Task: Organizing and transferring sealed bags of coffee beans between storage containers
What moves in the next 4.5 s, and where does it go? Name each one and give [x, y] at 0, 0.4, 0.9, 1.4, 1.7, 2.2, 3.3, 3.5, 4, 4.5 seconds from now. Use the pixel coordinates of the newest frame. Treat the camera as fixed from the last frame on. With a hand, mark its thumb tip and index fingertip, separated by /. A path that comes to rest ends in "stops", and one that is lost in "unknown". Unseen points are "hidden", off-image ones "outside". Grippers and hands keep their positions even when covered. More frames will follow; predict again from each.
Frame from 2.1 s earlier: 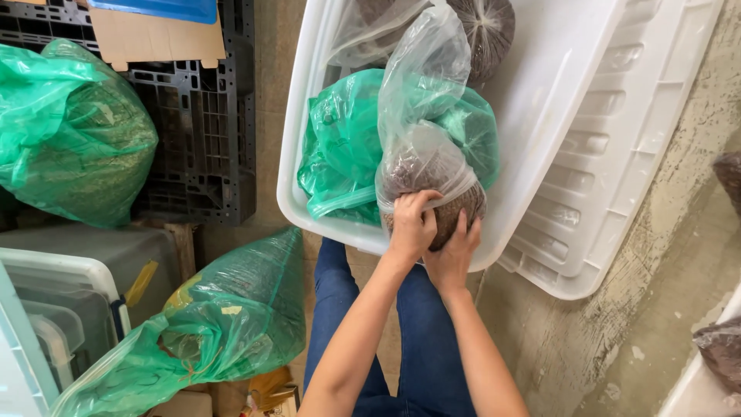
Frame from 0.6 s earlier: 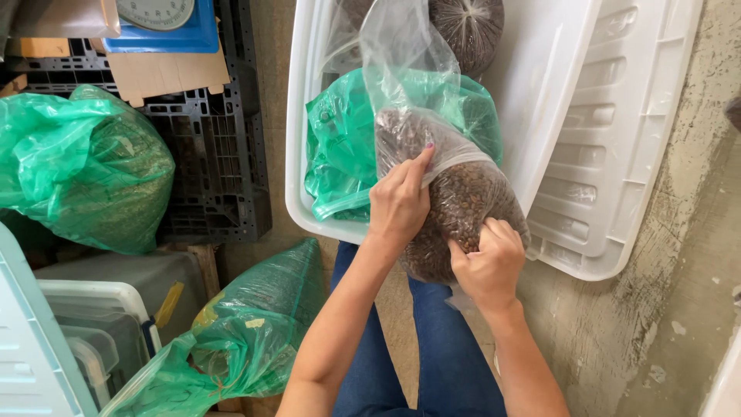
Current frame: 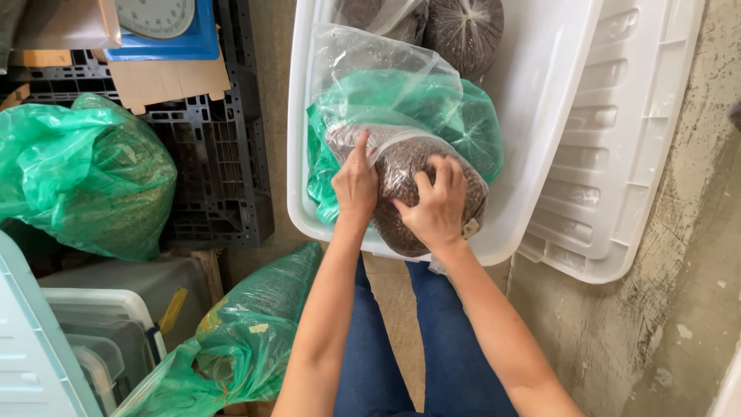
clear double bag of coffee beans: [408, 185] [412, 178] [410, 180] [404, 168] [403, 167] [408, 158] [376, 161] [376, 181] [388, 191] [385, 193]
left hand: [369, 149]/[369, 130] [387, 147]/[394, 130] [403, 173]/[411, 169] [374, 142]/[380, 128] [355, 156]/[357, 144] [377, 201]/[374, 204] [334, 152]/[330, 166] [325, 198]/[322, 213] [366, 171]/[365, 143] [375, 166]/[372, 168]
right hand: [398, 198]/[418, 178] [393, 202]/[417, 158] [400, 215]/[417, 178] [396, 183]/[403, 153] [402, 172]/[408, 149] [436, 150]/[446, 147] [412, 192]/[428, 186] [408, 224]/[418, 223] [400, 238]/[400, 241] [402, 237]/[400, 241]

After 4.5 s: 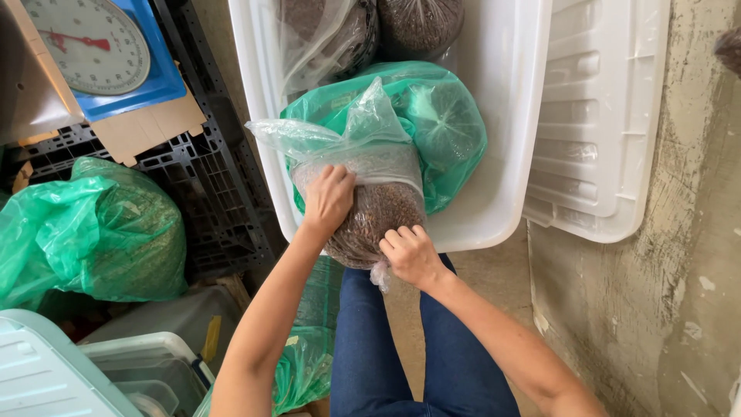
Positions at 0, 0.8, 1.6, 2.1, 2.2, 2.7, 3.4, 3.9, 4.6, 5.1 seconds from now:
clear double bag of coffee beans: [368, 206] [382, 203] [382, 202] [354, 183] [344, 183] [307, 177] [316, 160] [329, 154] [374, 156] [380, 151]
left hand: [353, 181]/[351, 182] [422, 187]/[426, 187] [412, 176]/[410, 175] [335, 184]/[340, 183] [312, 177]/[318, 178] [259, 156]/[256, 161] [287, 130]/[276, 117] [272, 150]/[277, 141] [329, 156]/[318, 159] [321, 155]/[322, 161]
right hand: [393, 247]/[392, 252] [389, 254]/[386, 252] [405, 245]/[417, 246] [354, 244]/[360, 235] [332, 248]/[343, 237] [321, 209]/[354, 194] [360, 200]/[367, 196] [385, 185]/[387, 187] [406, 184]/[407, 182] [422, 176]/[422, 171]

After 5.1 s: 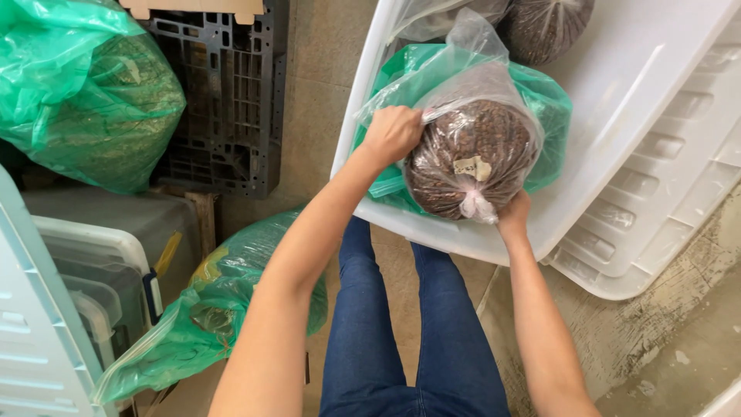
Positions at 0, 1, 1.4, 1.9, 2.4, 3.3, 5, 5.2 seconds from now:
clear double bag of coffee beans: [475, 145] [462, 202] [463, 204] [456, 193] [440, 179] [432, 183] [469, 218] [485, 220]
left hand: [421, 122]/[414, 127] [439, 240]/[430, 263] [470, 284]/[450, 303] [420, 228]/[411, 250] [482, 266]/[480, 247] [439, 278]/[430, 273] [501, 303]/[535, 291] [514, 289]/[526, 281]
right hand: [497, 185]/[495, 180] [545, 256]/[536, 280] [565, 288]/[561, 317] [553, 267]/[548, 289] [485, 235]/[483, 242] [470, 266]/[446, 228] [550, 290]/[551, 283] [596, 299]/[609, 285]

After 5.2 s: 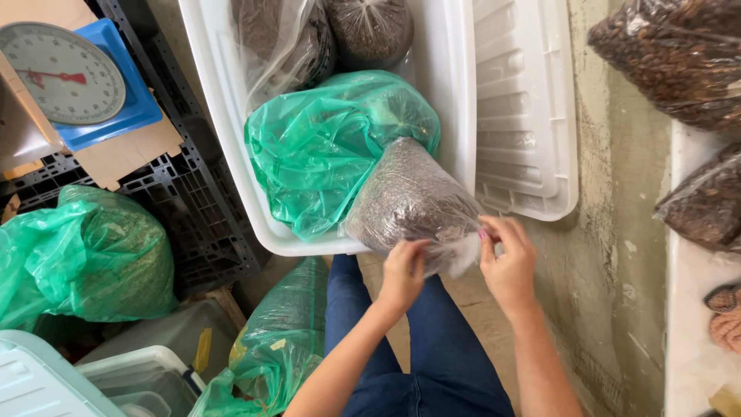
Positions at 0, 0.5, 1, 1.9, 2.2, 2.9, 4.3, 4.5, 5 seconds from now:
clear double bag of coffee beans: [411, 203] [423, 212] [431, 222] [431, 222] [431, 222] [415, 214] [346, 214] [323, 201] [313, 192]
gray-brown wiping cloth: hidden hidden hidden [420, 141] [379, 247] [435, 233] [353, 197] [385, 169] [342, 236]
left hand: [429, 255]/[433, 243] [440, 230]/[424, 229] [434, 158]/[433, 125] [347, 270]/[353, 264] [346, 270]/[351, 264] [378, 226]/[373, 209] [277, 209]/[283, 203] [232, 183]/[238, 178] [243, 181]/[256, 181]
right hand: [479, 233]/[477, 216] [660, 83]/[638, 89] unknown

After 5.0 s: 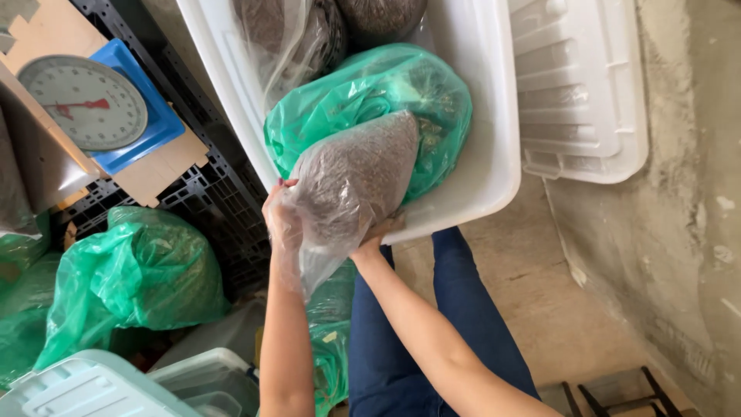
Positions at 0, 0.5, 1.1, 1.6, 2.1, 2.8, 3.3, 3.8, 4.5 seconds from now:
clear double bag of coffee beans: [350, 185] [382, 198] [428, 208] [433, 205] stops
large knotted clear bag of coffee beans: [12, 185] [12, 185] [12, 185] [12, 185] [12, 185] [12, 185] [12, 185] [12, 185] outside
gray-brown wiping cloth: [386, 227] [422, 211] [656, 98] outside hidden hidden hidden hidden hidden
left hand: [280, 186]/[293, 184] [366, 231]/[375, 239] [467, 219]/[459, 219] outside [533, 84]/[528, 57] [326, 225]/[331, 218] [279, 230]/[284, 230] [222, 201]/[227, 199] outside
right hand: [354, 197]/[372, 181] [401, 202]/[428, 167] [712, 75]/[723, 88] unknown

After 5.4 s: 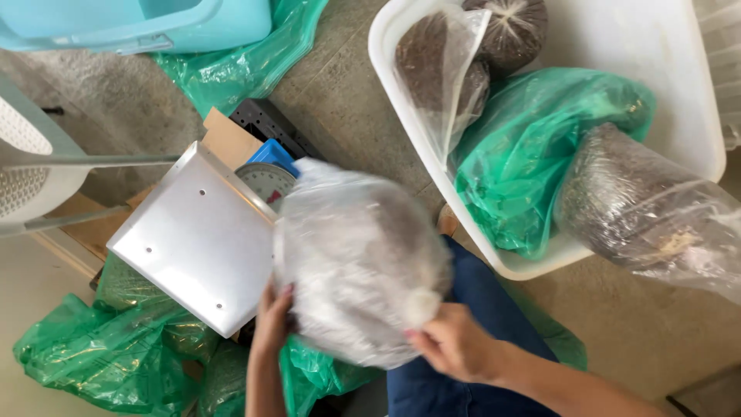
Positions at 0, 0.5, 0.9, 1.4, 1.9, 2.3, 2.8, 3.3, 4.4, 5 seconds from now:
large knotted clear bag of coffee beans: [361, 264] [571, 229] [569, 191] stops
bag of coffee beans with black lettering: [442, 79] [442, 79] [442, 79] [451, 82] [450, 82] [457, 80] [524, 57] [313, 209] outside outside
left hand: [290, 290]/[287, 278] [509, 233]/[482, 233] [464, 223]/[453, 227] [452, 56]/[460, 12] [430, 56]/[425, 68] [467, 88]/[466, 105] [539, 52]/[518, 99] [105, 319]/[186, 353] outside outside
right hand: [412, 336]/[422, 341] [611, 278]/[614, 283] [546, 184]/[556, 184] [429, 136]/[446, 154] [430, 150]/[432, 160] [447, 196]/[448, 200] [481, 254]/[500, 262] [556, 321]/[532, 299] outside [12, 398]/[12, 400]

